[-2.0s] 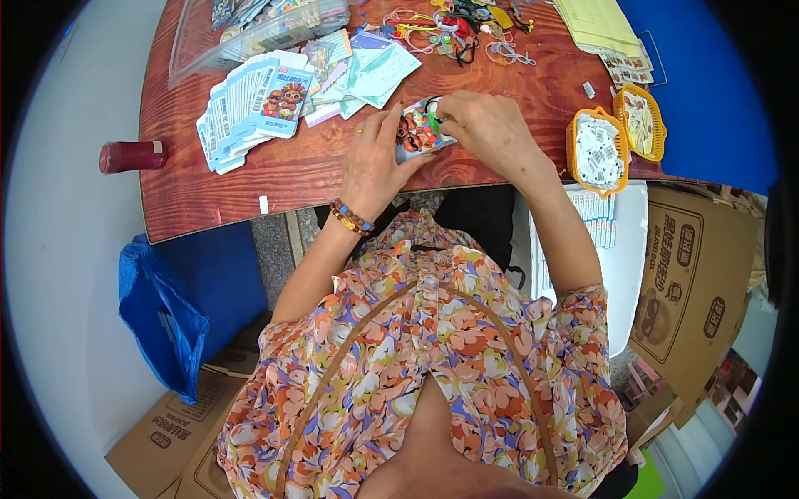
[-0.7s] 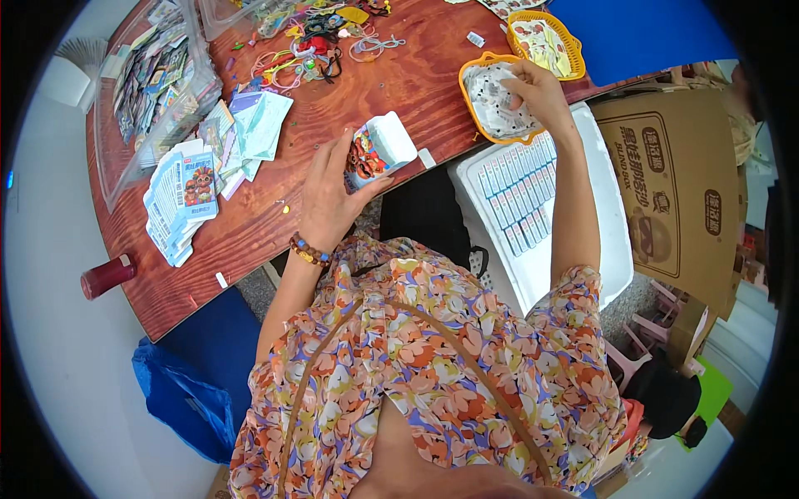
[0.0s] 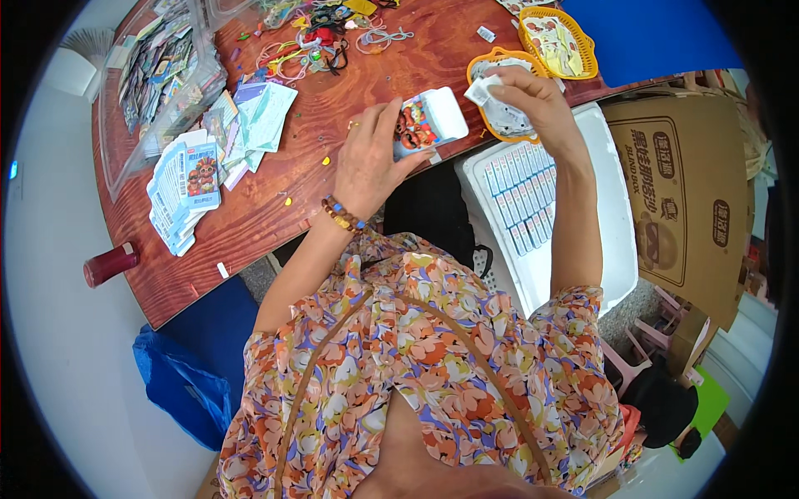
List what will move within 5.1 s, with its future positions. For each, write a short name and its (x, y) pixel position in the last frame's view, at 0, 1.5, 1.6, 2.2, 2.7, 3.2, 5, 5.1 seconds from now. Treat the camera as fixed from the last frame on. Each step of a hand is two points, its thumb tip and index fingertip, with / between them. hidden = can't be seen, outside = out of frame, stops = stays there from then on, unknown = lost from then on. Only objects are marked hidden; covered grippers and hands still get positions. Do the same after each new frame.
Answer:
blue cartoon carton: (424, 124) (394, 122) (395, 124) (368, 118) (363, 127) (365, 153) (379, 184) (384, 185)
small cartoon sticker: hidden (501, 43) (443, 81) hidden hidden hidden hidden hidden
left hand: (424, 155)/(399, 101) (401, 153)/(362, 103) (403, 153)/(363, 103) (390, 143)/(340, 102) (363, 139)/(328, 108) (352, 157)/(342, 129) (365, 171)/(362, 147) (369, 170)/(368, 149)
right hand: (493, 88)/(488, 94) (514, 37)/(513, 42) (458, 69)/(459, 71) (403, 121)/(396, 99) (387, 127)/(380, 107) (390, 127)/(377, 118) (398, 177)/(379, 156) (406, 174)/(393, 147)

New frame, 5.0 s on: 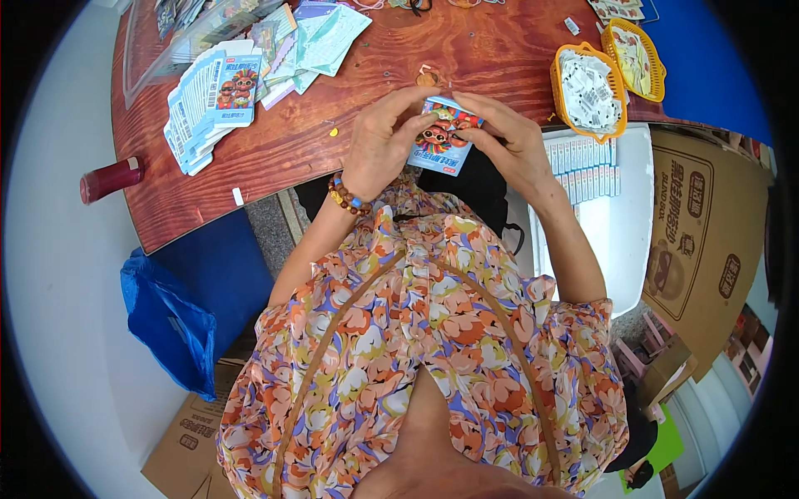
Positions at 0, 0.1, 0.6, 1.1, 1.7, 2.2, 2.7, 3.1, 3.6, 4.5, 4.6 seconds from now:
blue cartoon carton: (443, 136) (448, 138) (453, 139) (469, 166) (569, 208) hidden hidden hidden hidden hidden hidden
blue cartoon carton: (237, 89) (237, 89) (237, 89) (237, 89) (237, 89) (237, 89) (245, 78) (228, 98) (335, 102) (382, 106) (384, 112)
left hand: (432, 118)/(435, 93) (437, 118)/(441, 97) (444, 123)/(444, 97) (459, 147)/(465, 128) (430, 153)/(437, 126) (310, 86)/(294, 74) (265, 81)/(214, 77) (223, 95)/(202, 99) (355, 124)/(309, 77) (383, 111)/(355, 62) (382, 117)/(356, 61)
right hand: (464, 134)/(451, 108) (473, 133)/(466, 103) (480, 130)/(474, 110) (485, 165)/(477, 152) (568, 204)/(571, 207) (581, 206)/(588, 200) (535, 166)/(530, 152) (431, 111)/(413, 98) (364, 74)/(356, 73) (421, 80)/(411, 61) (423, 82)/(411, 67)

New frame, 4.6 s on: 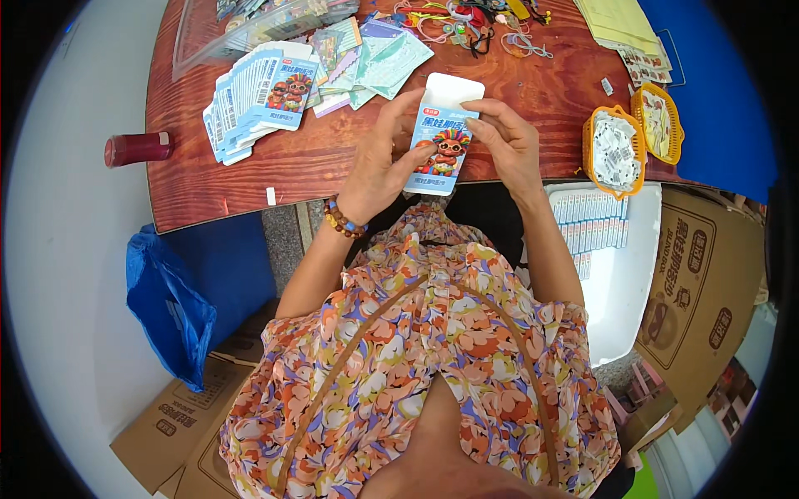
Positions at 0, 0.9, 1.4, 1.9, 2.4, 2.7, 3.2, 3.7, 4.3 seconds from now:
blue cartoon carton: (441, 146) (449, 172) (452, 175) (454, 178) (454, 182) (458, 177) (458, 180) (456, 193) (461, 185)
left hand: (432, 148)/(418, 91) (443, 171)/(433, 120) (445, 174)/(429, 121) (448, 179)/(433, 123) (449, 180)/(450, 129) (451, 176)/(449, 126) (451, 179)/(453, 119) (448, 190)/(456, 134) (457, 184)/(456, 129)
right hand: (473, 122)/(464, 106) (478, 126)/(468, 121) (480, 135)/(470, 127) (484, 145)/(474, 128) (481, 165)/(471, 144) (485, 157)/(476, 130) (494, 152)/(482, 124) (504, 160)/(486, 143) (492, 169)/(482, 140)

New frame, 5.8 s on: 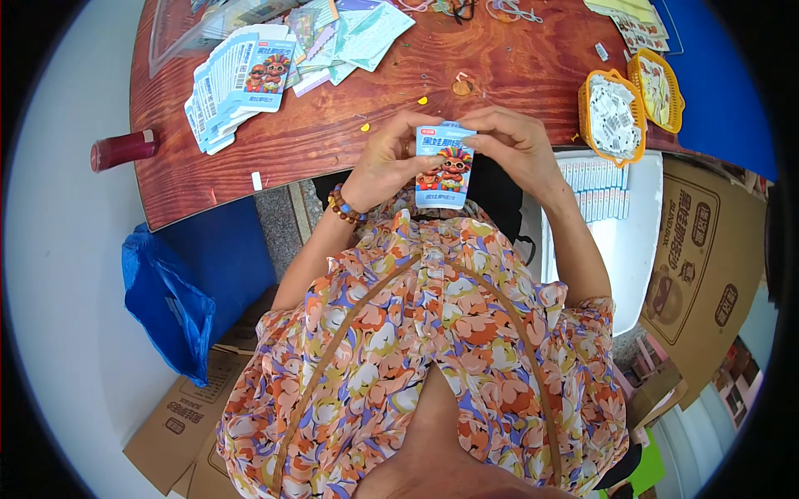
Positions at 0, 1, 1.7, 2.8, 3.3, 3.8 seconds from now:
blue cartoon carton: (443, 166) (358, 110) (392, 88) (413, 74) (420, 78) (423, 71)
pale green card: (377, 35) (377, 35) (427, 70) hidden hidden hidden
gray-blue cord bracelet: (516, 11) (516, 11) (516, 11) (514, 26) (484, 37) (444, 55)
left hand: (440, 158)/(439, 118) (382, 132)/(325, 87) (404, 115)/(363, 50) (416, 108)/(381, 56) (429, 110)/(401, 53) (429, 106)/(393, 49)
right hand: (471, 140)/(458, 124) (397, 30)/(418, 16) (461, 61)/(458, 58) (516, 29)/(517, 26) (445, 71)/(440, 61) (466, 62)/(468, 54)

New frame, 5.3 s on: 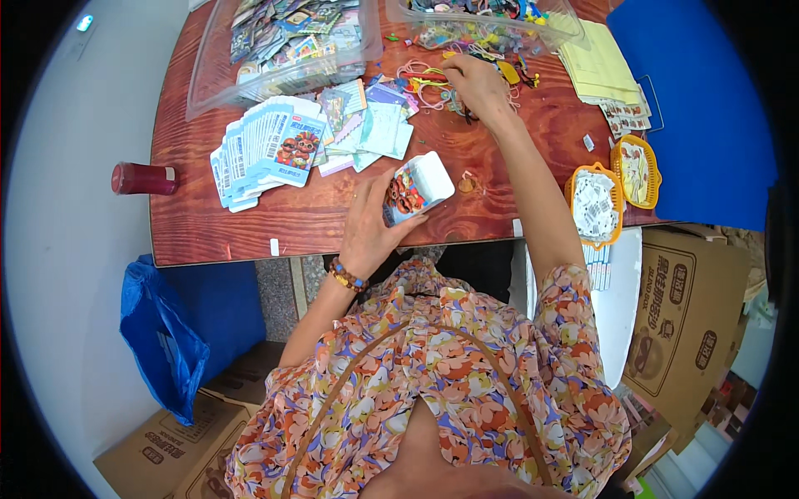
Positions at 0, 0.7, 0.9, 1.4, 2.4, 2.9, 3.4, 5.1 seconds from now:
blue cartoon carton: (415, 190) (400, 193) (397, 188) (439, 200) (443, 199) (483, 188) (487, 212) (509, 195)
red cord bracelet: (428, 77) (440, 113) (444, 127) (458, 175) hidden hidden hidden hidden
left hand: (421, 217)/(394, 169) (410, 220)/(376, 171) (410, 216)/(377, 169) (445, 239)/(428, 184) (442, 230)/(428, 169) (471, 214)/(463, 153) (473, 236)/(475, 178) (501, 222)/(499, 169)
right hand: (449, 72)/(445, 68) (426, 72)/(426, 69) (428, 71)/(428, 63) (476, 177)/(464, 163) (539, 190)/(533, 174) (549, 197)/(546, 184) (584, 195)/(593, 189) (629, 158)/(632, 158)

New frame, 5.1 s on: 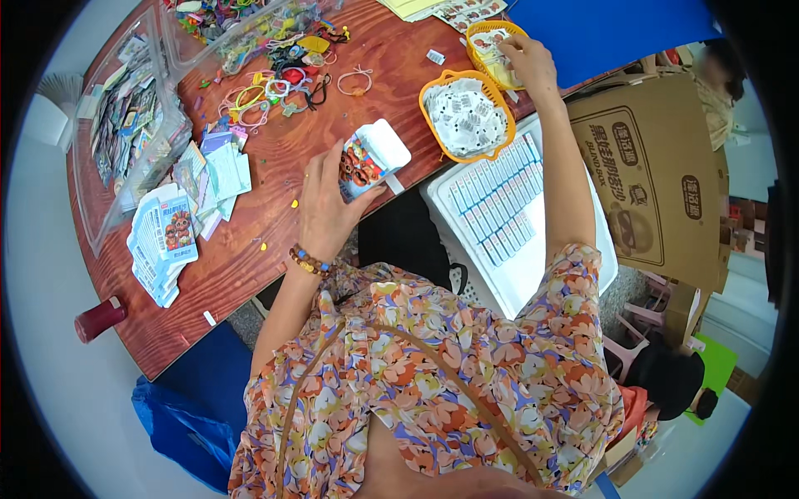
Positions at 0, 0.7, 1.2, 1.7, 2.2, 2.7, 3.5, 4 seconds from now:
blue cartoon carton: (370, 160) (360, 159) (344, 158) (328, 149) (321, 146) (324, 175) (327, 210) (334, 217)
small cartoon sticker: hidden (504, 40) (350, 126) (332, 133) hidden hidden hidden hidden
left hand: (378, 190)/(343, 142) (368, 189)/(329, 143) (362, 185)/(316, 141) (350, 175)/(293, 139) (343, 169)/(285, 136) (312, 182)/(288, 156) (317, 208)/(304, 185) (324, 214)/(296, 186)
right hand: (497, 47)/(504, 45) (506, 38)/(509, 44) (357, 134)/(361, 133) (350, 165)/(350, 140) (338, 163)/(340, 132) (341, 164)/(327, 147) (334, 175)/(327, 174) (340, 185)/(326, 177)

